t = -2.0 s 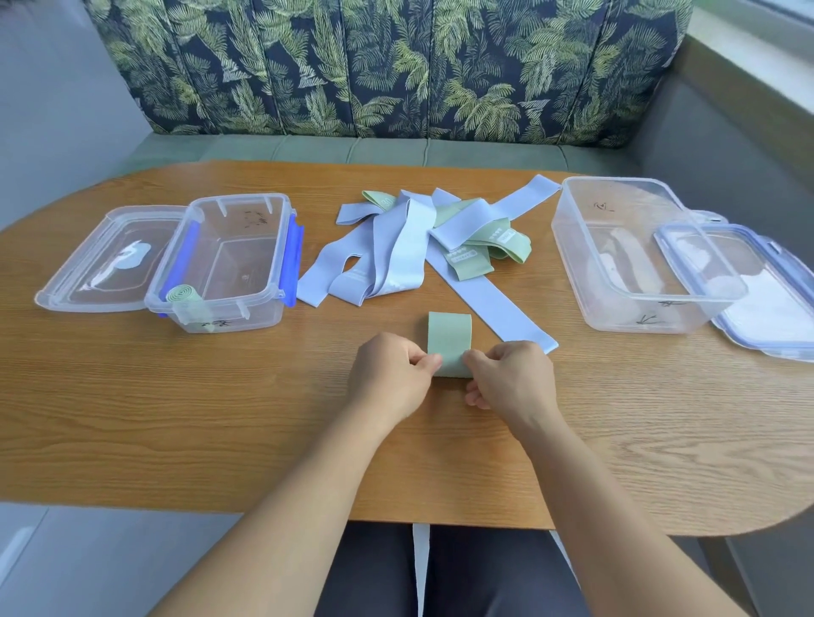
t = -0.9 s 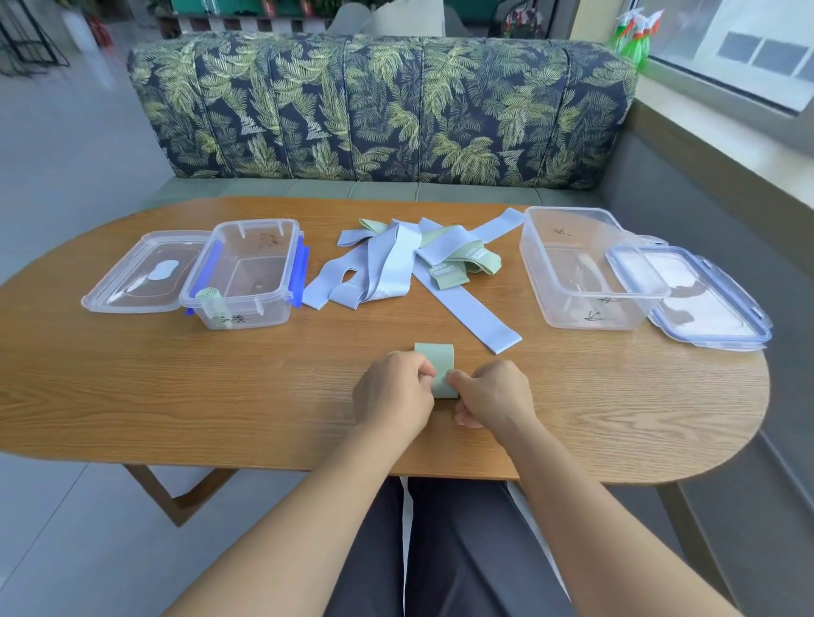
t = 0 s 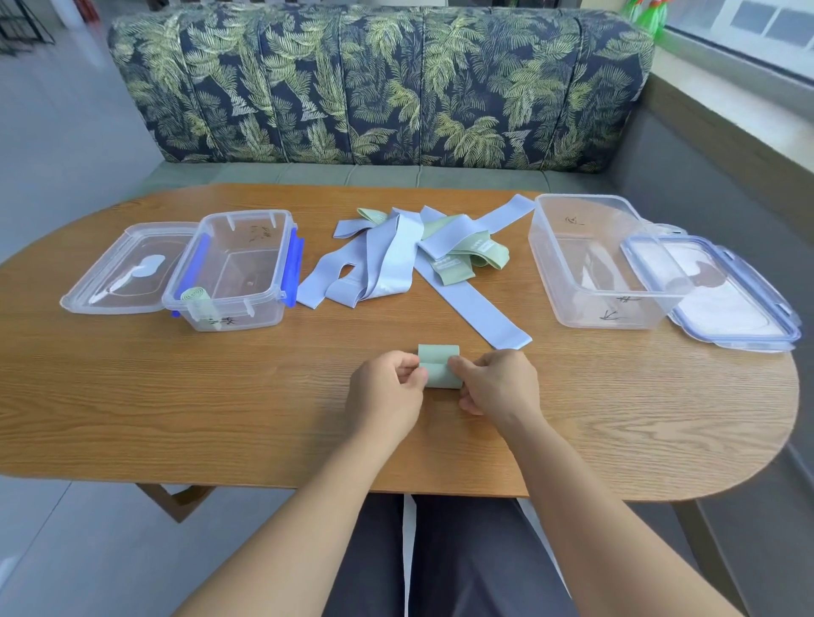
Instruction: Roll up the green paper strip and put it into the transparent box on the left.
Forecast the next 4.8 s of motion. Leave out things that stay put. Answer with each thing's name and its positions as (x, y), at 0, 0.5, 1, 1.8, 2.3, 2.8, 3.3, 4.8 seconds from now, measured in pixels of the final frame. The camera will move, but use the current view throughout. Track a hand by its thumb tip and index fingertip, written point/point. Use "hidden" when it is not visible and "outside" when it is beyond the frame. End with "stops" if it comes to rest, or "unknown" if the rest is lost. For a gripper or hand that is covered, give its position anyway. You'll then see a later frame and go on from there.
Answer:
green paper strip: (439, 368) (440, 359) (443, 355) (428, 337) (277, 290) (196, 234) (227, 294) (223, 300)
left hand: (419, 364)/(419, 356) (419, 342)/(418, 343) (433, 329)/(423, 335) (432, 327)/(411, 331) (277, 281)/(258, 294) (187, 226)/(202, 233) (192, 275)/(167, 269) (205, 295)/(171, 286)
right hand: (455, 358)/(462, 384) (455, 336)/(465, 373) (449, 344)/(463, 344) (444, 318)/(446, 314) (300, 286)/(293, 272) (206, 230)/(206, 220) (219, 290)/(227, 276) (222, 299)/(233, 300)

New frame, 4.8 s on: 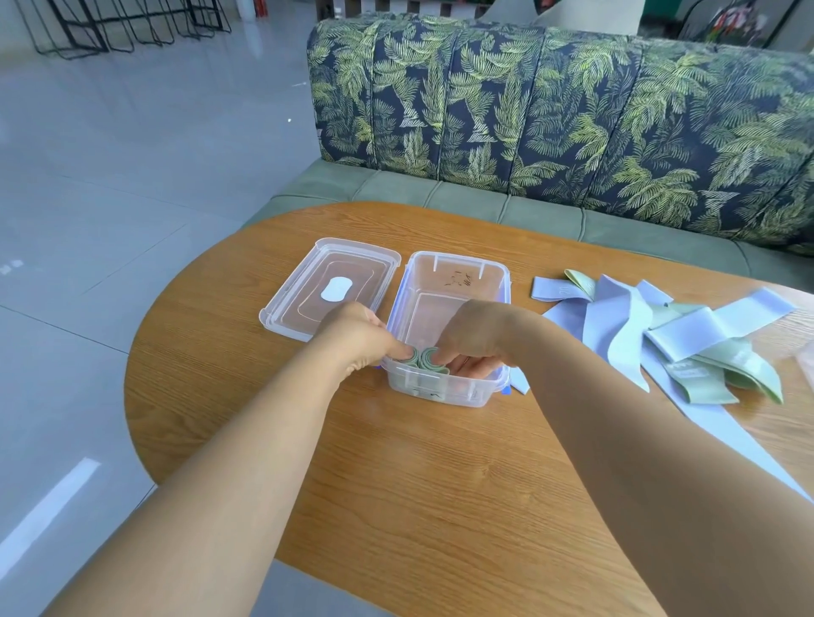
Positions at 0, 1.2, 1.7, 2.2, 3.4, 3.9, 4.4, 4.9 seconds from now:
left hand: (419, 354)/(389, 337) (430, 354)/(382, 321) (451, 359)/(397, 331) (435, 356)/(385, 321) (423, 348)/(383, 322) (423, 348)/(383, 319) (421, 344)/(385, 323) (416, 339)/(385, 325)
right hand: (433, 362)/(441, 363) (437, 361)/(438, 365) (437, 366)/(438, 366) (446, 364)/(445, 369) (444, 359)/(439, 363) (434, 360)/(440, 365) (432, 363)/(443, 368) (441, 344)/(445, 348)

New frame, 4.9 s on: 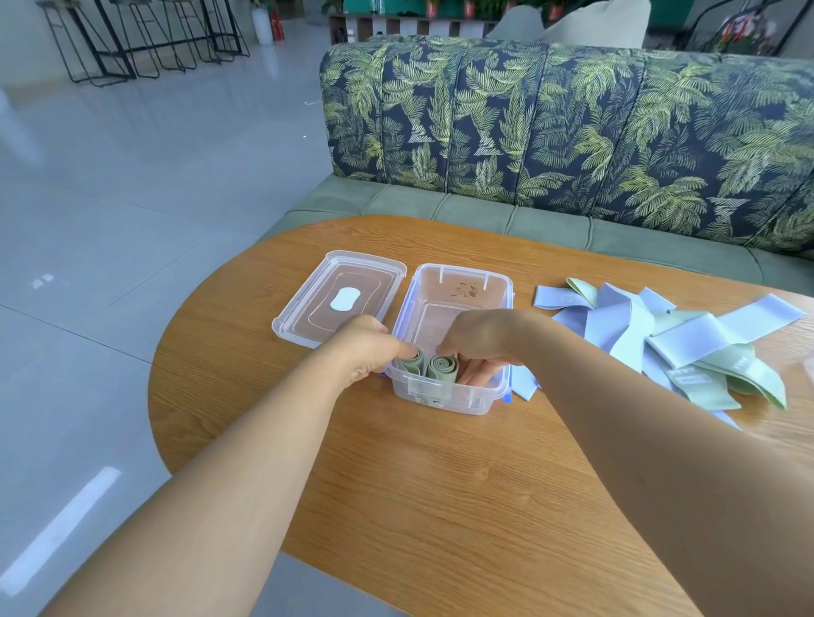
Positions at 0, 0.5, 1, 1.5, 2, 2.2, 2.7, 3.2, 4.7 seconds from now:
green paper strip: (702, 383) (702, 383) (702, 383) (702, 383) (702, 383) (702, 383) (702, 383) (702, 383) (770, 298)
left hand: (419, 346)/(390, 333) (427, 349)/(392, 329) (437, 367)/(391, 327) (433, 358)/(393, 333) (433, 352)/(393, 334) (427, 341)/(392, 333) (442, 311)/(421, 308) (613, 369)/(589, 342) (637, 342)/(606, 316)
right hand: (442, 350)/(448, 355) (440, 360)/(443, 368) (448, 359)/(449, 372) (451, 358)/(453, 374) (459, 353)/(455, 367) (462, 352)/(459, 364) (511, 307)/(506, 310) (767, 368)/(754, 368) outside

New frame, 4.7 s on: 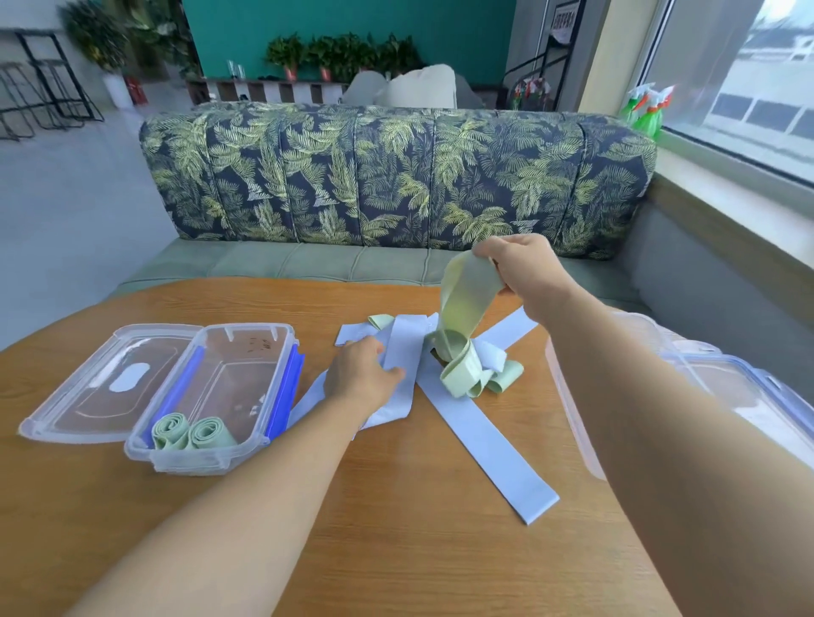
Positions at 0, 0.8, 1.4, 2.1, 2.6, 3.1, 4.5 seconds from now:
green paper strip: (463, 312) (467, 280) (476, 412) (444, 505) (448, 509) (453, 512) (445, 531)
left hand: (399, 365)/(379, 346) (411, 310)/(421, 312) (453, 402)/(488, 495) (442, 518)/(455, 528) (431, 506)/(426, 493) (409, 490)/(415, 485) (441, 611)/outside
right hand: (475, 249)/(474, 256) (504, 161)/(498, 186) (502, 225)/(514, 260) (463, 326)/(482, 350) (490, 480)/(484, 484) (488, 485)/(481, 460) outside

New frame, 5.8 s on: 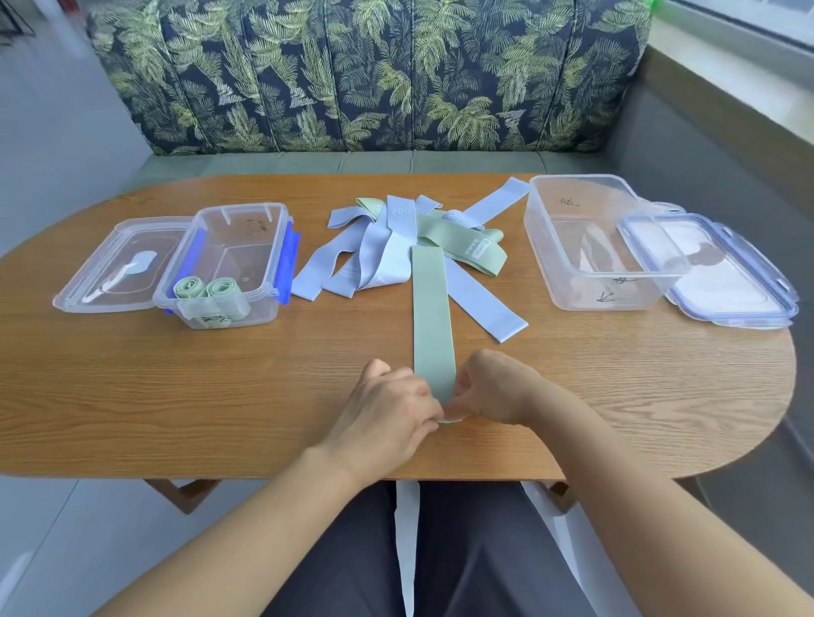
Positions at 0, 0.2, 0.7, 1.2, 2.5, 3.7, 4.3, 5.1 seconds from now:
green paper strip: (432, 331) (433, 329) (432, 331) (432, 328) (432, 322) (433, 317) (433, 312) (432, 309)
left hand: (439, 430)/(439, 426) (443, 409)/(443, 414) (443, 407)/(443, 413) (440, 392)/(436, 401) (438, 385)/(437, 391) (431, 383)/(435, 381) (426, 360)/(427, 362) (422, 356)/(423, 360)
right hand: (442, 413)/(468, 405) (451, 406)/(457, 404) (453, 416)/(454, 421) (457, 406)/(464, 408) (446, 394)/(432, 396) (454, 380)/(445, 379) (451, 364)/(467, 382) (456, 361)/(457, 374)

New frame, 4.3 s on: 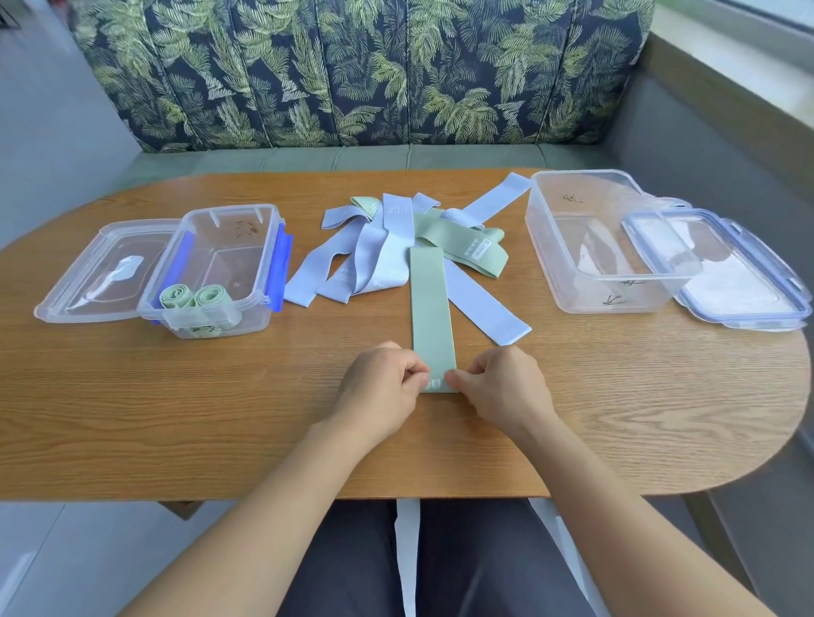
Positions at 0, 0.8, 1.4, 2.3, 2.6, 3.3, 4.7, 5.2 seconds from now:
green paper strip: (432, 319) (431, 316) (436, 343) (438, 341) (437, 340) (434, 334) (434, 324) (434, 322)
left hand: (426, 369)/(427, 371) (422, 366)/(422, 369) (429, 397)/(428, 399) (428, 386)/(425, 384) (430, 388)/(426, 387) (431, 366)/(416, 374) (411, 348)/(417, 360) (426, 349)/(422, 346)
right hand: (451, 373)/(469, 391) (457, 370)/(458, 384) (469, 400)/(474, 423) (467, 376)/(473, 411) (461, 392)/(463, 403) (457, 364)/(467, 388) (455, 355)/(461, 366) (453, 347)/(461, 362)

